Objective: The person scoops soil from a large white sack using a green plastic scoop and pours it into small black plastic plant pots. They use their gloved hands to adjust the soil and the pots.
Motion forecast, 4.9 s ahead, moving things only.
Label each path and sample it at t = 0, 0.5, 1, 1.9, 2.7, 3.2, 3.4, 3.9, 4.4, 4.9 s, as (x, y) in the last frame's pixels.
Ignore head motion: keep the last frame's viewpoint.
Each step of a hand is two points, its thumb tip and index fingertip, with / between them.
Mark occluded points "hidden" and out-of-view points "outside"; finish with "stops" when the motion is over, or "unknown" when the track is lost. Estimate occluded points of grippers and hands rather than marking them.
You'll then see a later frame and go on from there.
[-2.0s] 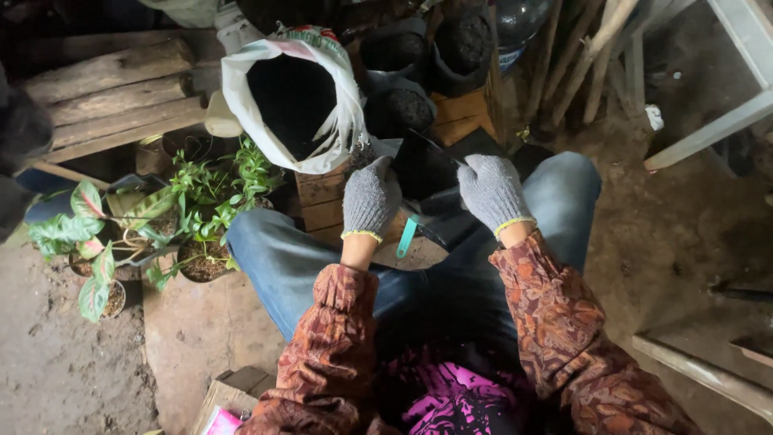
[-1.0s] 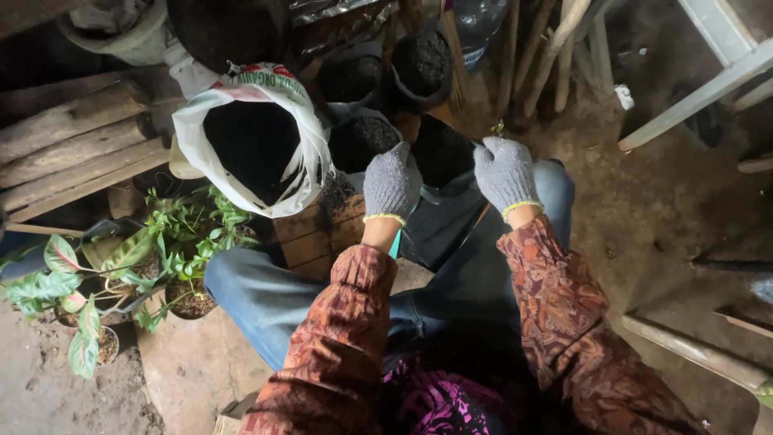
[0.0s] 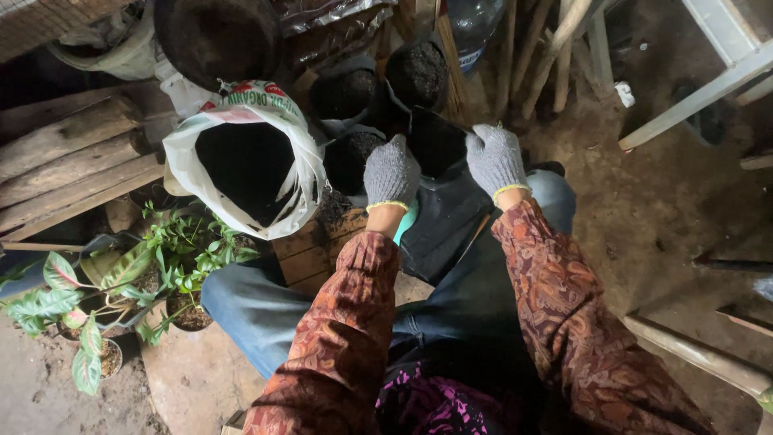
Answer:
left hand: (403, 155)/(403, 155) (403, 155)/(400, 153) (402, 159)/(416, 144) (420, 174)/(424, 163) (416, 220)/(410, 215) (406, 232)/(401, 222) (403, 234)/(398, 223) stops
right hand: (470, 134)/(468, 133) (469, 132)/(469, 129) (458, 138)/(445, 135) (451, 141)/(455, 136) (423, 217)/(424, 205) (422, 227)/(417, 221) (422, 226)/(415, 221) (420, 224)/(417, 221) (425, 212)/(426, 211) (429, 202)/(428, 196)

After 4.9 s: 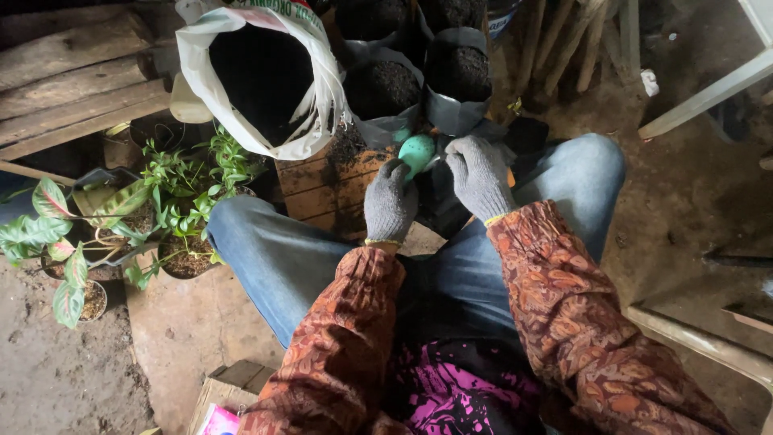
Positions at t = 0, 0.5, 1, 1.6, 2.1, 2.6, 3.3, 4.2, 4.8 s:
empty black plastic plant bag: (438, 188) (436, 184) (430, 184) (442, 174) (443, 174) (430, 174) (424, 169) (389, 191) (378, 189)
left hand: (414, 186)/(410, 171) (418, 184)/(414, 170) (410, 176)/(410, 173) (399, 172)/(401, 162) (393, 169)/(395, 161) (387, 164)/(387, 159) (383, 158)/(384, 156) (350, 168)/(347, 169) (349, 172)/(345, 169)
right hand: (448, 156)/(448, 150) (449, 146)/(450, 144) (432, 158)/(440, 150) (485, 143)/(487, 137) (482, 143)/(500, 128) (459, 149)/(481, 145) (452, 149)/(463, 154) (397, 159)/(414, 140) (386, 181)/(377, 159)

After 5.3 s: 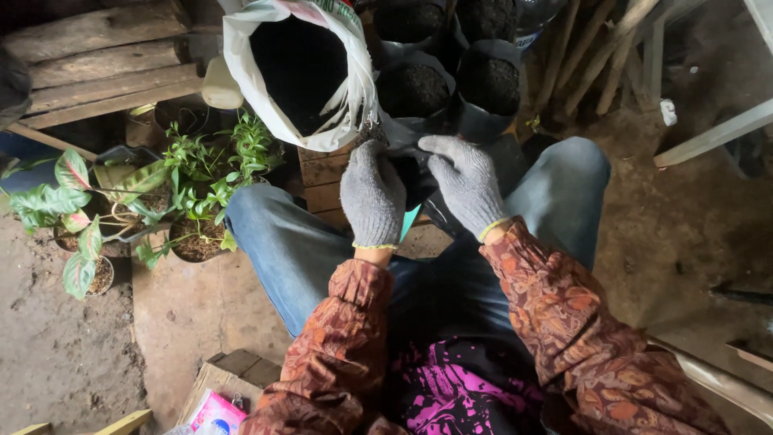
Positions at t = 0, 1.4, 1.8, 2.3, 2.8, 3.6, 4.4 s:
empty black plastic plant bag: (413, 179) (408, 194) (409, 197) (417, 166) (417, 158) (407, 164) (410, 169)
left hand: (385, 163)/(387, 154) (385, 149)/(393, 144) (382, 152)/(393, 147) (376, 141)/(369, 137) (394, 158)/(387, 166) (362, 149)/(371, 145) (364, 147)/(383, 150)
right hand: (432, 160)/(419, 145) (405, 182)/(407, 173) (413, 176)/(413, 180) (447, 145)/(439, 154) (454, 143)/(441, 152) (444, 137)/(437, 149) (455, 133)/(446, 146)

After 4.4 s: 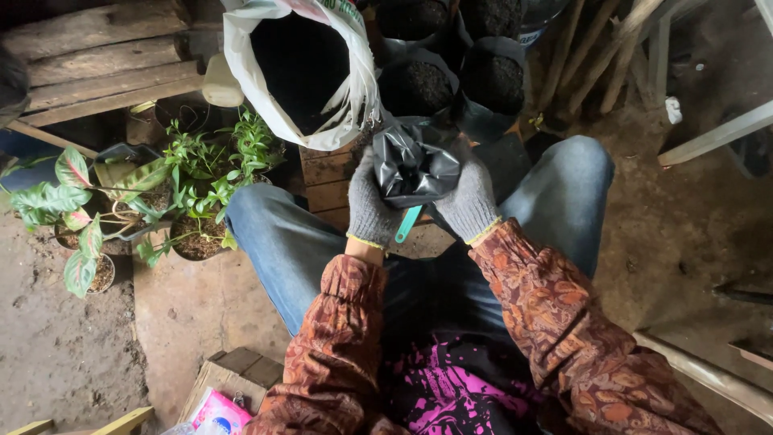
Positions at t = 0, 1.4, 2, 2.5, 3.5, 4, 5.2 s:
empty black plastic plant bag: (413, 166) (425, 148) (423, 152) (426, 148) (422, 158) (417, 166) (413, 188)
left hand: (368, 144)/(387, 147) (378, 145)/(382, 150) (372, 152)/(377, 150) (378, 143)/(384, 145) (372, 146)/(383, 148) (381, 153)/(392, 149) (393, 184)/(382, 170)
right hand: (459, 130)/(450, 144) (475, 137)/(457, 131) (470, 125)/(458, 129) (469, 120)/(450, 128) (468, 128)/(458, 135) (460, 139)/(451, 146) (459, 166)/(437, 159)

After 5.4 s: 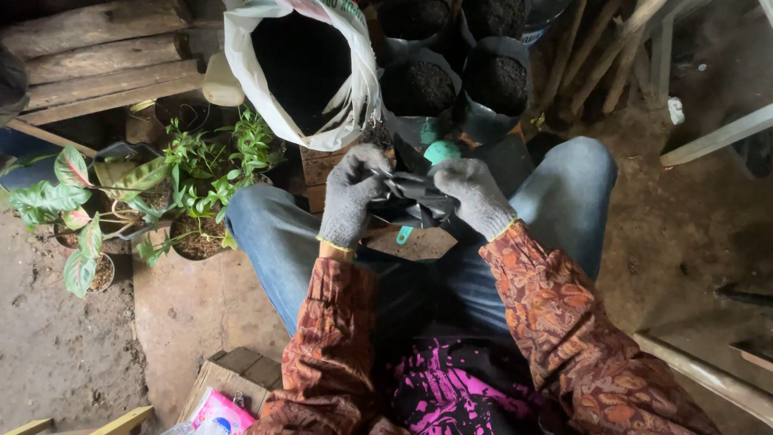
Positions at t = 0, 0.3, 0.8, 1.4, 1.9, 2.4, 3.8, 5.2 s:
empty black plastic plant bag: (413, 196) (409, 197) (409, 195) (411, 197) (416, 201) (416, 205) (426, 186) (410, 180)
left hand: (388, 180)/(383, 165) (392, 180)/(389, 162) (378, 169)/(380, 156) (380, 165)/(394, 161) (393, 174)/(396, 164) (396, 177)/(399, 179) (418, 183)/(407, 168) (405, 172)/(373, 144)
right hand: (433, 179)/(430, 178) (422, 190)/(415, 181) (429, 179)/(428, 179) (432, 169)/(427, 175) (432, 170)/(432, 173) (425, 179)/(423, 178) (449, 148)/(446, 164) (426, 175)/(432, 167)

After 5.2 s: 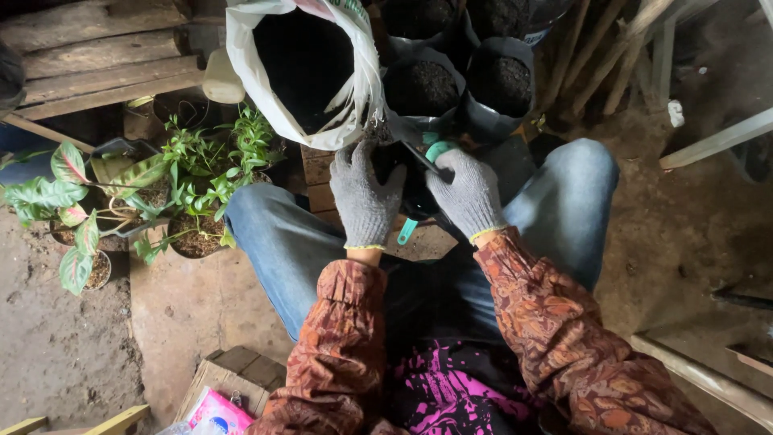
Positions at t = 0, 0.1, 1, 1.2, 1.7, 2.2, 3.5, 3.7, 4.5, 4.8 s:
empty black plastic plant bag: (411, 179) (411, 179) (414, 199) (415, 204) (420, 193) (417, 200) (419, 204) (418, 205) (415, 204) (418, 191)
left hand: (406, 171)/(374, 142) (411, 171)/(375, 145) (387, 166)/(387, 166) (395, 168)/(394, 167) (416, 192)/(390, 168) (399, 177)/(393, 173) (390, 174)/(386, 173) (390, 175)/(389, 173) (386, 180)/(387, 175) (399, 182)/(382, 167)

